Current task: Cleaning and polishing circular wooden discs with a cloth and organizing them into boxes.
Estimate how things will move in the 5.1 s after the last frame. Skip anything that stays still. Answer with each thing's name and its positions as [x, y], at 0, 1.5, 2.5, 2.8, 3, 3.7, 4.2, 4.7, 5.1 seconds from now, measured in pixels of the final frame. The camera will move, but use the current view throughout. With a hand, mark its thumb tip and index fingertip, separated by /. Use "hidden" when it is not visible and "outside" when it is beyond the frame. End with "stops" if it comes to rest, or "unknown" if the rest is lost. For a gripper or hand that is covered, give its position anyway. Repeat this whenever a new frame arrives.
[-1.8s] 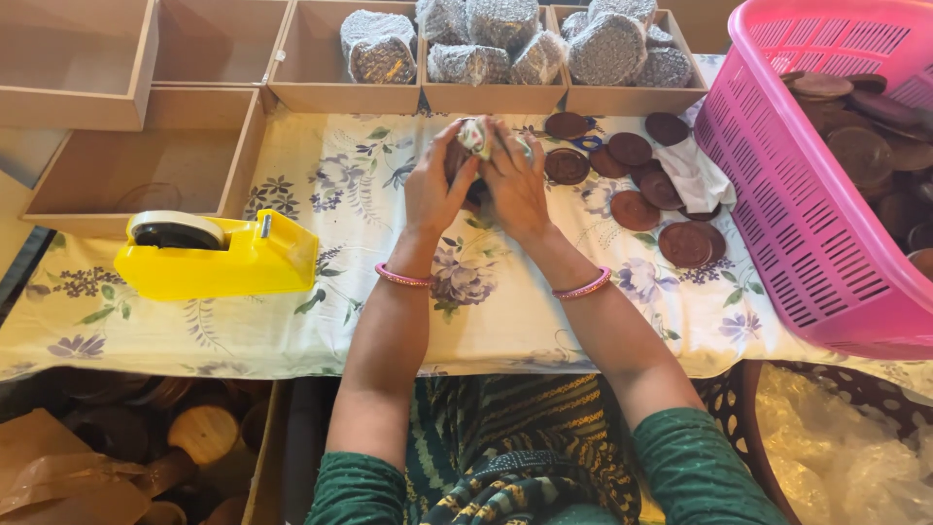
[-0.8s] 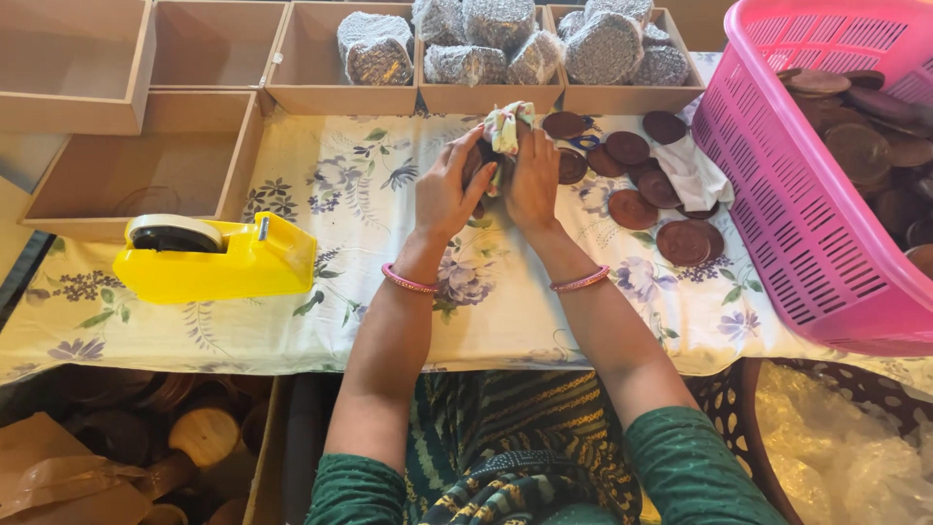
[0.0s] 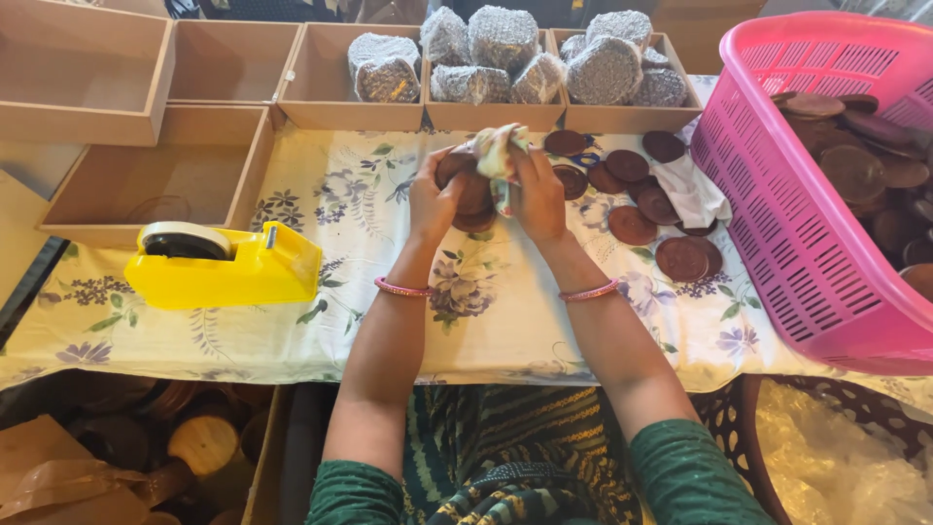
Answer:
round dark wooden coaster holder: [469, 191] [490, 173] [465, 183] [475, 177] [481, 169] [476, 184] stops
yellow-green floral polishing cloth: [499, 156] [521, 155] [498, 174] [533, 158] [539, 150] [513, 148] [509, 153] [471, 177] [518, 141]
left hand: [462, 175]/[453, 149] [497, 187]/[469, 135] [429, 163]/[427, 158] [514, 209]/[497, 190] [512, 204]/[491, 194] [450, 160]/[464, 161] [454, 155]/[466, 160] [432, 165]/[462, 157] [438, 158]/[465, 155]
right hand: [513, 180]/[509, 144] [520, 169]/[536, 140] [512, 163]/[504, 170] [555, 147]/[549, 160] [553, 148]/[550, 157] [484, 183]/[498, 139] [506, 161]/[518, 144] [445, 235]/[442, 191] [483, 182]/[510, 132]

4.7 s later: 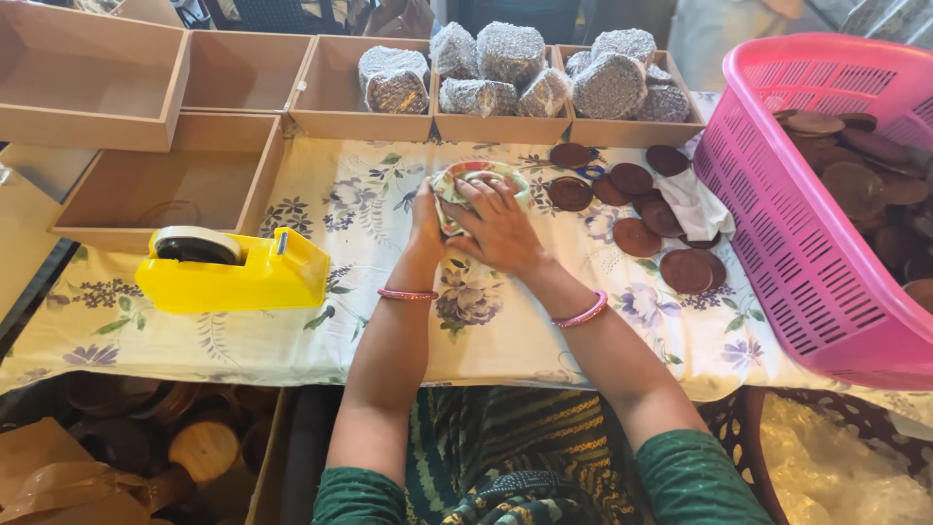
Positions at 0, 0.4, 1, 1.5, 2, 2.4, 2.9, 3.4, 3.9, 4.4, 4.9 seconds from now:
round dark wooden coaster holder: [475, 197] [478, 196] [479, 196] [477, 197] [472, 201] [484, 177] [481, 185] [503, 180] [493, 193] [490, 199] [474, 199]
yellow-green floral polishing cloth: [474, 187] [520, 152] [524, 158] [525, 157] [509, 161] [475, 178] [498, 160] [505, 167] [538, 159] [517, 167] [509, 192]
left hand: [434, 174]/[464, 167] [441, 167]/[467, 165] [433, 170]/[462, 170] [433, 169]/[461, 171] [435, 169]/[462, 172] [422, 167]/[473, 153] [438, 172]/[472, 156] [490, 198]/[506, 186] [430, 176]/[476, 167] [455, 171]/[497, 175] [448, 172]/[465, 169]
right hand: [448, 243]/[445, 199] [485, 192]/[512, 143] [485, 199]/[514, 149] [490, 196]/[516, 146] [468, 206]/[491, 151] [444, 244]/[449, 183] [475, 215]/[485, 164] [488, 204]/[491, 173] [532, 177]/[550, 137] [511, 181]/[520, 145] [524, 171]/[518, 183]

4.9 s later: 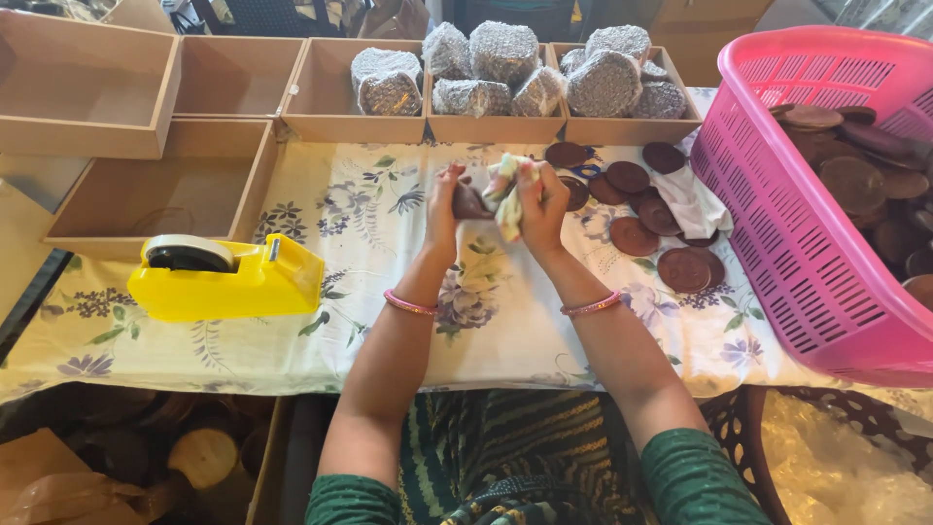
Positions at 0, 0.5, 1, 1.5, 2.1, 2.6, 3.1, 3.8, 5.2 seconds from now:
round dark wooden coaster holder: [472, 198] [471, 183] [471, 180] [484, 181] [484, 179] [475, 177] [486, 176] [474, 173] [484, 188]
yellow-green floral polishing cloth: [507, 191] [502, 190] [503, 165] [486, 220] [491, 228] [485, 218] [495, 217] [481, 162] [482, 175]
left hand: [446, 171]/[463, 168] [468, 173]/[453, 155] [481, 177]/[457, 155] [481, 177]/[455, 152] [476, 177]/[464, 150] [464, 173]/[443, 148] [483, 183]/[468, 149] [473, 175]/[455, 144] [480, 183]/[468, 160]
right hand: [522, 170]/[516, 182] [473, 224]/[465, 206] [476, 212]/[483, 172] [475, 220]/[473, 189] [477, 215]/[477, 211] [479, 202]/[484, 190] [494, 195]/[530, 155] [477, 206]/[473, 175] [485, 207]/[481, 185]

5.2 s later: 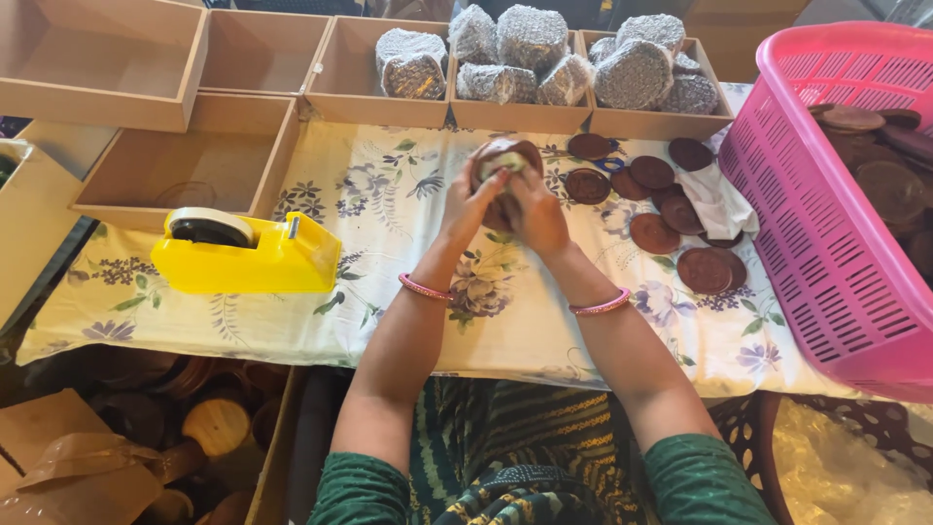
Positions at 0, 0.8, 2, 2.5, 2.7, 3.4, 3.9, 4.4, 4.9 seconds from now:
yellow-green floral polishing cloth: [504, 165] [534, 152] [544, 157] [537, 152] [508, 160] [509, 182] [519, 168] [529, 174] [514, 178]
left hand: [503, 173]/[491, 149] [520, 189]/[497, 153] [529, 200]/[496, 159] [527, 197]/[498, 161] [501, 173]/[488, 149] [500, 168]/[492, 157] [521, 196]/[491, 148] [530, 215]/[491, 153] [503, 193]/[491, 147]
right hand: [506, 198]/[503, 175] [522, 192]/[523, 168] [525, 194]/[531, 171] [525, 194]/[531, 154] [511, 200]/[505, 173] [509, 197]/[511, 179] [518, 188]/[517, 168] [517, 182]/[524, 163] [511, 186]/[515, 167]

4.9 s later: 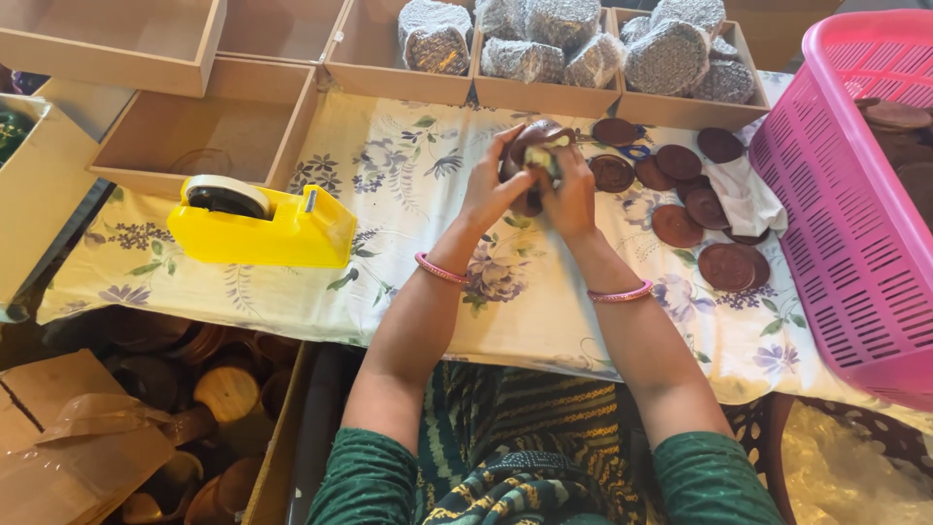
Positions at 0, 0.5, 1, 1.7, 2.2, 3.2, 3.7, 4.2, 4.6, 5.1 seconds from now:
yellow-green floral polishing cloth: [542, 159] [551, 160] [550, 152] [540, 155] [544, 152] [547, 155] [540, 163] [528, 159] [561, 141] [535, 211]
left hand: [530, 173]/[521, 125] [536, 165]/[524, 126] [544, 170]/[518, 129] [526, 164]/[514, 122] [535, 162]/[514, 120] [543, 169]/[513, 119] [547, 179]/[518, 114] [532, 163]/[512, 116] [548, 176]/[527, 121] [548, 181]/[527, 120]
right hand: [538, 167]/[544, 147] [542, 172]/[547, 150] [543, 170]/[550, 151] [536, 172]/[535, 144] [533, 175]/[539, 147] [544, 164]/[551, 145] [540, 164]/[536, 150] [528, 193]/[519, 172] [532, 182]/[548, 145] [536, 175]/[529, 173]

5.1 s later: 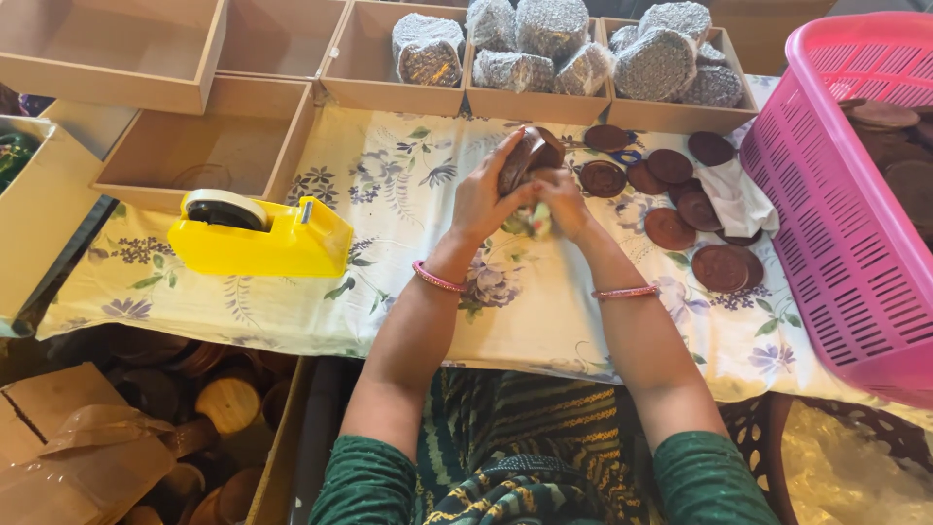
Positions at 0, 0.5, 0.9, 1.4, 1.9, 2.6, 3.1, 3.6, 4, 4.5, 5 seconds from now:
yellow-green floral polishing cloth: [531, 217] [523, 205] [553, 143] [532, 222] [533, 198] [542, 230] [527, 200] [558, 146] [532, 207] [519, 219] [543, 165]
left hand: [540, 187]/[517, 129] [533, 177]/[512, 126] [540, 183]/[519, 130] [546, 186]/[527, 132] [538, 179]/[519, 128] [554, 192]/[533, 133] [535, 172]/[511, 122] [537, 186]/[524, 132] [520, 179]/[502, 127] [507, 159]/[500, 130] [522, 168]/[519, 131]
right hand: [530, 182]/[523, 180] [519, 199]/[517, 192] [524, 193]/[535, 158] [530, 193]/[533, 183] [525, 200]/[529, 182] [538, 195]/[536, 194] [527, 204]/[520, 183] [530, 205]/[547, 157] [531, 196]/[540, 179] [518, 212]/[503, 195] [519, 194]/[542, 180]

